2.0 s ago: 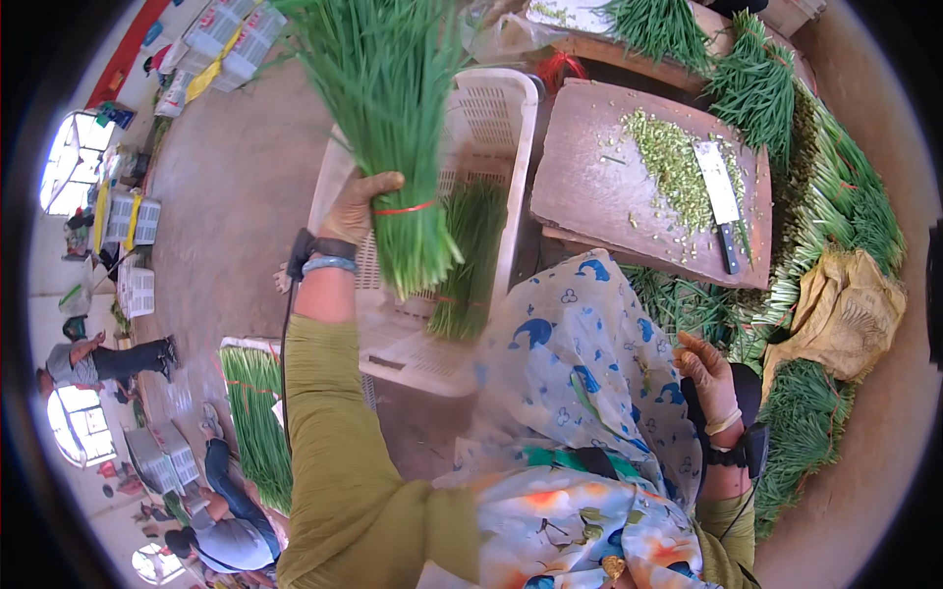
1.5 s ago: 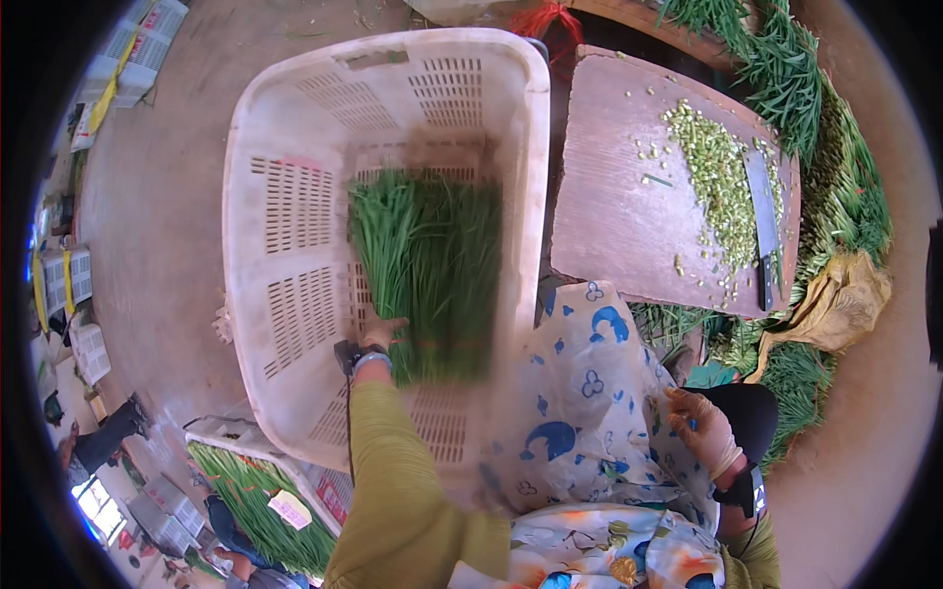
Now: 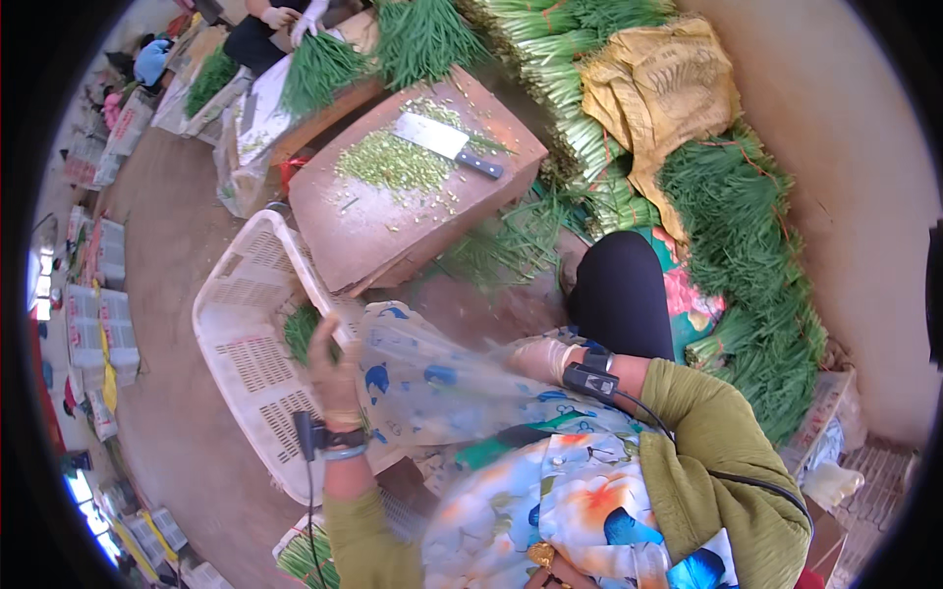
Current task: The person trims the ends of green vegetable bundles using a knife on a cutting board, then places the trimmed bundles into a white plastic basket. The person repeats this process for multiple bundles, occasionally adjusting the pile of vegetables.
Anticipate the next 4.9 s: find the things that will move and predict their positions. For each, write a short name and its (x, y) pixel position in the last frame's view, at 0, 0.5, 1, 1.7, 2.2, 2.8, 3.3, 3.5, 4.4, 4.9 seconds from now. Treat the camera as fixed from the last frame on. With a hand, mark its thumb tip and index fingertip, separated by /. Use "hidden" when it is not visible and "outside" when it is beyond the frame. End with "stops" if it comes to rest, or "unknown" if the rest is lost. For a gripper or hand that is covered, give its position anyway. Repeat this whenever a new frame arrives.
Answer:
cleaver with black handle: (443, 141) (443, 141) (439, 137) (590, 52) (572, 35) stops
heap of chopped stem ends: (395, 162) (395, 162) (395, 162) (395, 162) (395, 162) (422, 160) (414, 159) (410, 166) (386, 174) (383, 184)
left hand: (354, 345)/(334, 321) (446, 332)/(436, 305) (427, 331)/(418, 306) (345, 289)/(325, 285) (357, 290)/(316, 284) (369, 269)/(340, 273) (378, 260)/(341, 261) (376, 258)/(341, 262) (361, 278)/(339, 278) (344, 278)/(333, 278)
right hand: (514, 375)/(504, 369) (523, 293)/(514, 271) (476, 179)/(475, 161) (594, 95)/(603, 89) (472, 131)/(474, 106) (450, 106)/(450, 99) (391, 138)/(382, 133) (394, 138)/(383, 133) (409, 170)/(408, 148) (480, 149)/(497, 126)

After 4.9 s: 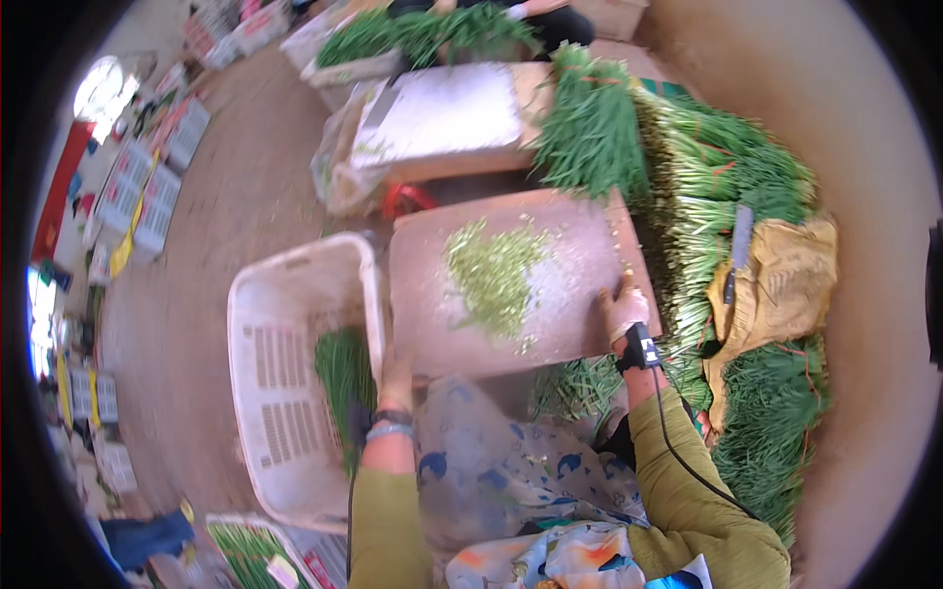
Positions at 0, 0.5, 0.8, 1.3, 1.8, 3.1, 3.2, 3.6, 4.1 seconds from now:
pinkish-brown cutting board: (513, 287) (509, 281) (508, 280) (519, 300) (521, 312) (606, 420) (598, 406) (563, 340) (562, 171)
heap of chopped stem ends: (494, 275) (494, 269) (493, 267) (509, 289) (511, 298) (573, 411) (571, 388) (550, 307) (527, 147)
left hand: (415, 352)/(401, 339) (412, 348)/(400, 332) (418, 345)/(408, 333) (424, 353)/(406, 344) (407, 353)/(405, 356) (433, 515)/(398, 460) (417, 489)/(393, 442) (346, 433)/(371, 405) (584, 513)/(578, 490)
right hand: (602, 293)/(627, 275) (623, 311)/(632, 290) (598, 308)/(620, 302) (622, 327)/(635, 324) (626, 321)/(626, 319) (753, 466)/(747, 445) (753, 439)/(743, 419) (756, 363)/(734, 350) (664, 184)/(650, 176)

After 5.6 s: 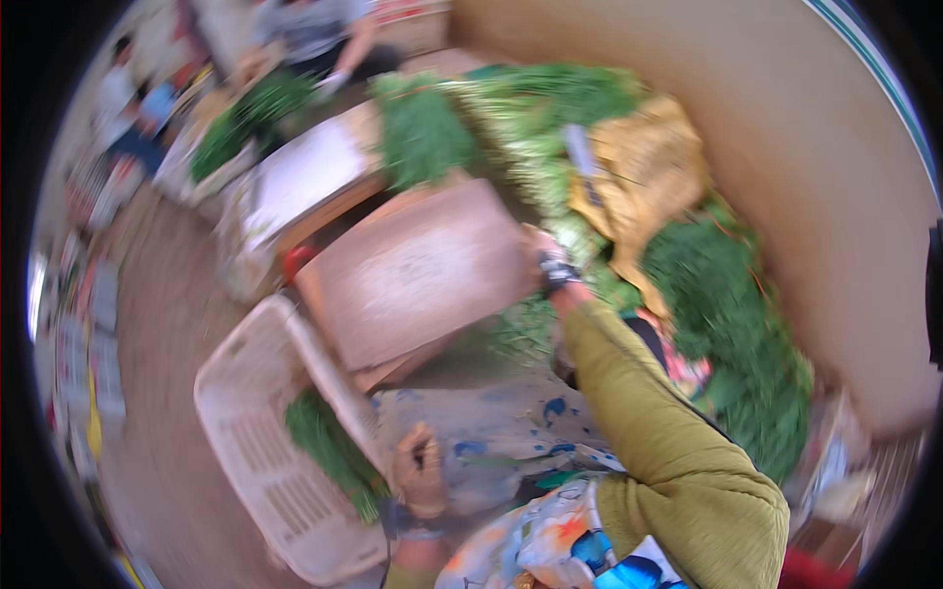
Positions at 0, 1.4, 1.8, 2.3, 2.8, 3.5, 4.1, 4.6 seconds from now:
pinkish-brown cutting board: (420, 272) (334, 256) stops
tied bundle of green chives: hidden (722, 390) (727, 389) (816, 310) (635, 241) (471, 217) (500, 205) (463, 200)
tied bundle of green chives: hidden (768, 433) (768, 433) (768, 433) (768, 433) (748, 437) (776, 416) (770, 294)
left hand: (432, 444)/(419, 429) (496, 366)/(492, 354) (520, 365)/(516, 356) (605, 299)/(599, 294) (589, 190)/(642, 223) (446, 201)/(457, 221) (460, 206)/(493, 220) (432, 233)/(472, 229)
right hand: (523, 245)/(527, 243) (694, 412)/(716, 421) (700, 401)/(717, 417) (805, 382)/(766, 352) (685, 338)/(647, 332) (727, 450)/(743, 471) (764, 453)/(745, 441) (770, 355)/(751, 349)

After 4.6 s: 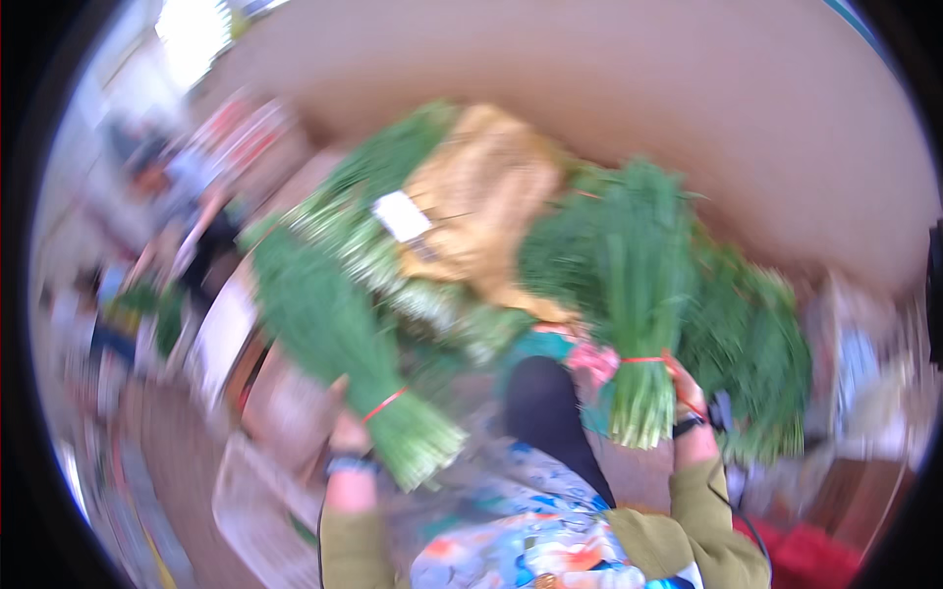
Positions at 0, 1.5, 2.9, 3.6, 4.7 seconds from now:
tied bundle of green chives: (346, 353) (273, 423) (279, 412) (225, 276) (239, 277)
tied bundle of green chives: (644, 302) (291, 443) (233, 248) hidden (262, 253)
left hand: (337, 382)/(365, 362) (313, 432)/(317, 409) (273, 426)/(296, 413) (283, 417)/(293, 398) (304, 511)/(298, 507)
right hand: (662, 355)/(644, 354) (320, 471)/(302, 396) (249, 240)/(251, 225) (219, 278)/(229, 267) (601, 401)/(604, 391)

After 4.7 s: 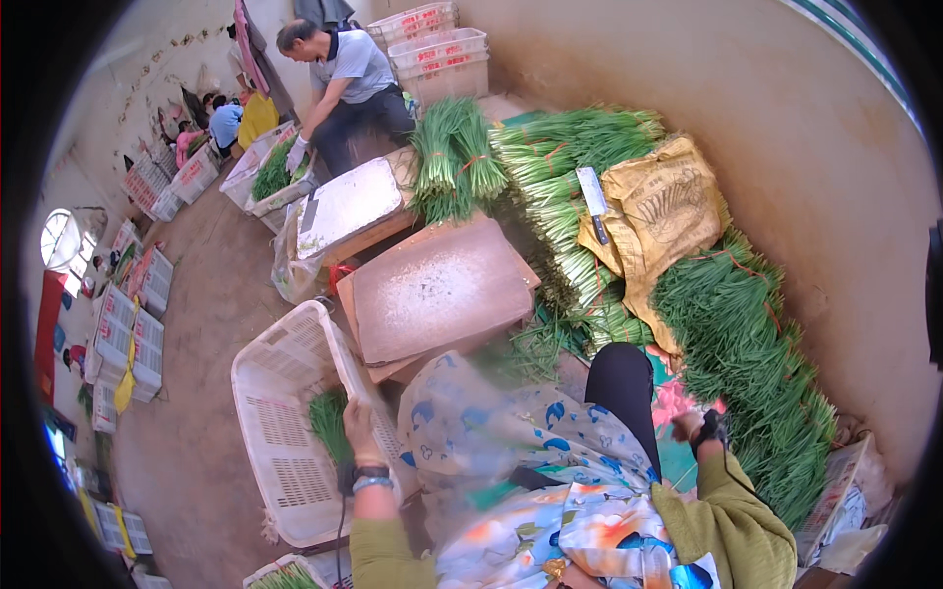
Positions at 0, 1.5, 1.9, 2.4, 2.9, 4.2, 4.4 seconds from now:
tied bundle of green chives: hidden (778, 521) (778, 521) (778, 521) (776, 518) (751, 330) (732, 334)
left hand: (366, 406)/(356, 398) (579, 141)/(574, 128) (667, 263)/(661, 257) (642, 343)/(636, 348) (620, 344)/(616, 348) (758, 316)/(753, 306) (744, 318)/(737, 315)
right hand: (670, 435)/(676, 429) (703, 506)/(707, 509) (770, 485)/(769, 495) (757, 524)/(770, 540) (770, 523)/(780, 535) (777, 447)/(770, 437) (785, 500)/(788, 503)

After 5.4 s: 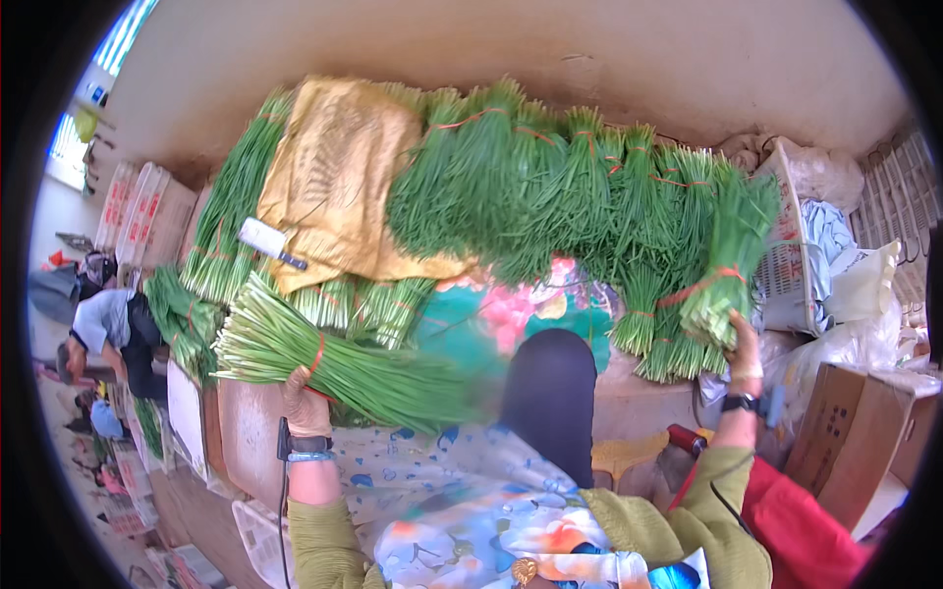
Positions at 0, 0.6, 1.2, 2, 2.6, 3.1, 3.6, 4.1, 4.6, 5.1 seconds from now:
cleaver with black handle: (270, 241) (270, 241) (270, 241) (270, 241) (276, 228) (222, 370) (236, 427) (245, 425) (253, 417) (240, 414)
tied bundle of green chives: (346, 368) (270, 469) (216, 493) (245, 482) (244, 477) (254, 490) (260, 494) (257, 491) (256, 490) (221, 500)
tied bundle of green chives: (732, 258) (378, 220) (404, 256) stops
left hand: (299, 374)/(294, 343) (245, 483)/(251, 462) (232, 492)/(220, 470) (267, 470)/(242, 447) (286, 451)/(243, 438) (277, 442)/(256, 440) (276, 434)/(259, 436) (278, 436)/(259, 434) (278, 446)/(247, 436) (251, 503)/(221, 497)
right hand: (730, 308)/(721, 306) (417, 254)/(415, 258) (270, 468)/(244, 430) (313, 284)/(322, 267) (313, 242)/(307, 218) (259, 364)/(266, 360) (264, 422)/(275, 416) (269, 421)/(279, 417) (279, 413)/(285, 408) (268, 457)/(278, 460)

